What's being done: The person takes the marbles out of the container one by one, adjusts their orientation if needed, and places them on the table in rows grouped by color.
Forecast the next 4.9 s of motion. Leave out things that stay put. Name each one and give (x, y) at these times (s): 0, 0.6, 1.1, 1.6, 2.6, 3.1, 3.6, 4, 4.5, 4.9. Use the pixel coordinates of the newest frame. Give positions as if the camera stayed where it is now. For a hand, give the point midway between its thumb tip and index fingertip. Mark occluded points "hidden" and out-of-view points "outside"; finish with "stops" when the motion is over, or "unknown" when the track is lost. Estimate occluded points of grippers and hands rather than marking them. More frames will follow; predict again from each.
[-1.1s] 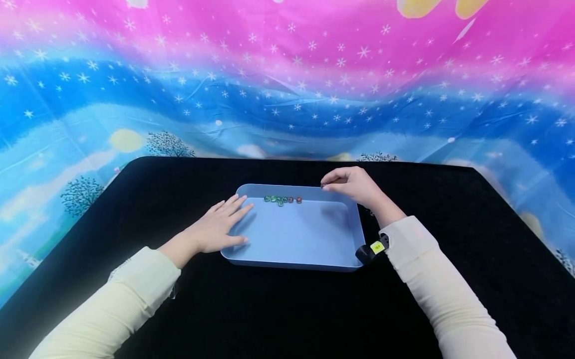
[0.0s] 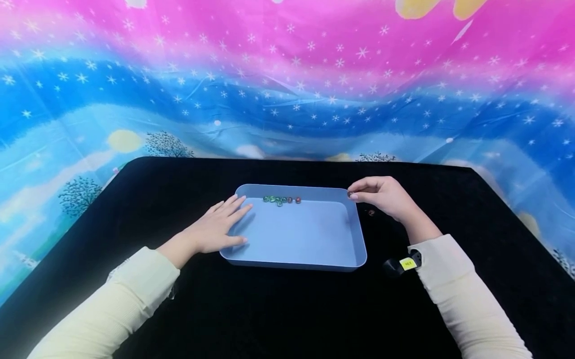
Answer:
dark reddish glass marble: (349, 194) (367, 200) (382, 204) (395, 207) (415, 213) stops
right hand: (352, 193) (371, 198) (386, 202) (399, 207) (419, 210) (420, 210) (418, 213) (417, 214) (421, 211) (423, 208)

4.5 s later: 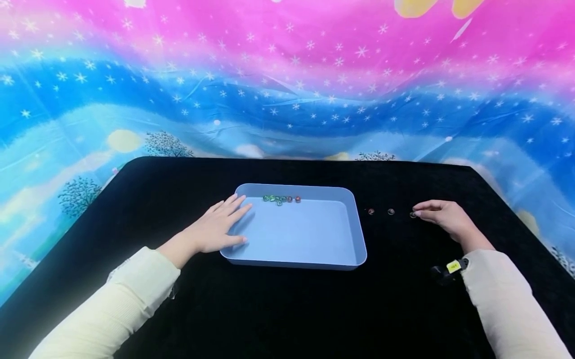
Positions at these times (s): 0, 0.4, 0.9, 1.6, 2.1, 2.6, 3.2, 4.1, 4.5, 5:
right hand: (420, 210) (422, 207) (422, 210) (397, 212) (373, 209) (350, 195) (333, 186) (308, 186) (303, 191) (300, 198)

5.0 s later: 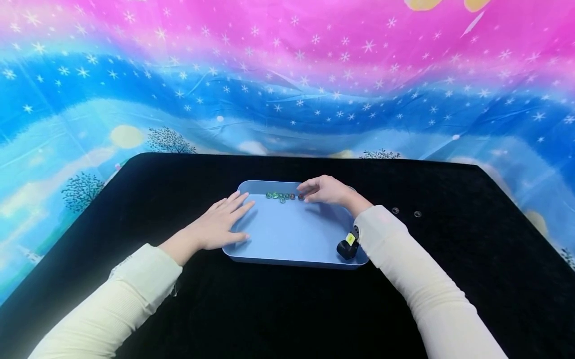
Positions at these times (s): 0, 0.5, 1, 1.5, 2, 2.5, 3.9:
red glass marble: (301, 197) (301, 198) (303, 200) (305, 201) (305, 201) (303, 196) (316, 184)
right hand: (304, 196) (302, 200) (305, 201) (308, 203) (307, 202) (304, 195) (318, 183)

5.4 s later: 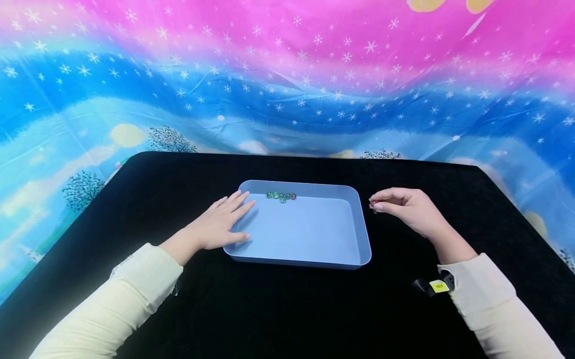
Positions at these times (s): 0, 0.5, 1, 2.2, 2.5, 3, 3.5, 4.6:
red glass marble: (372, 205) (393, 209) (407, 210) (441, 215) (444, 216) (438, 215) stops
right hand: (379, 202) (400, 207) (414, 209) (443, 213) (447, 214) (442, 213) (441, 213) (447, 211)

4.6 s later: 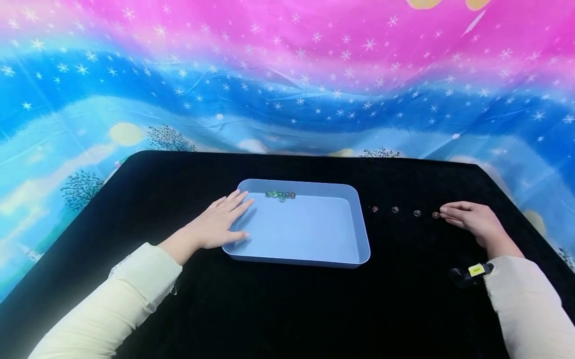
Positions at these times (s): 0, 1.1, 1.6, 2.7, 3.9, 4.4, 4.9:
right hand: (446, 209) (423, 213) (404, 207) (354, 184) (304, 179) (295, 189) (293, 195)

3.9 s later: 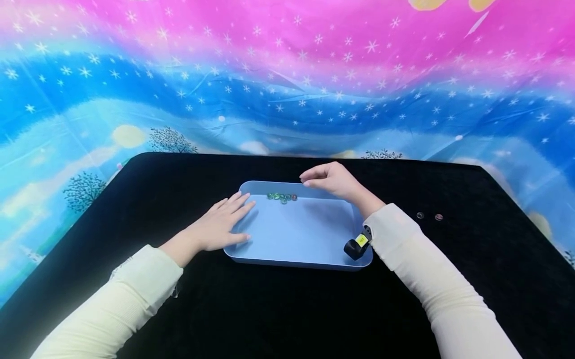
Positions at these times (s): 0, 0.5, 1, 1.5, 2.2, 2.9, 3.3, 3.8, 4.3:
red glass marble: (295, 197) (295, 197) (295, 197) (295, 197) (295, 199) (302, 201) (303, 202) (304, 202) (311, 197)
right hand: (306, 181) (297, 191) (295, 197) (294, 199) (297, 201) (305, 201) (305, 203) (305, 203) (311, 198)

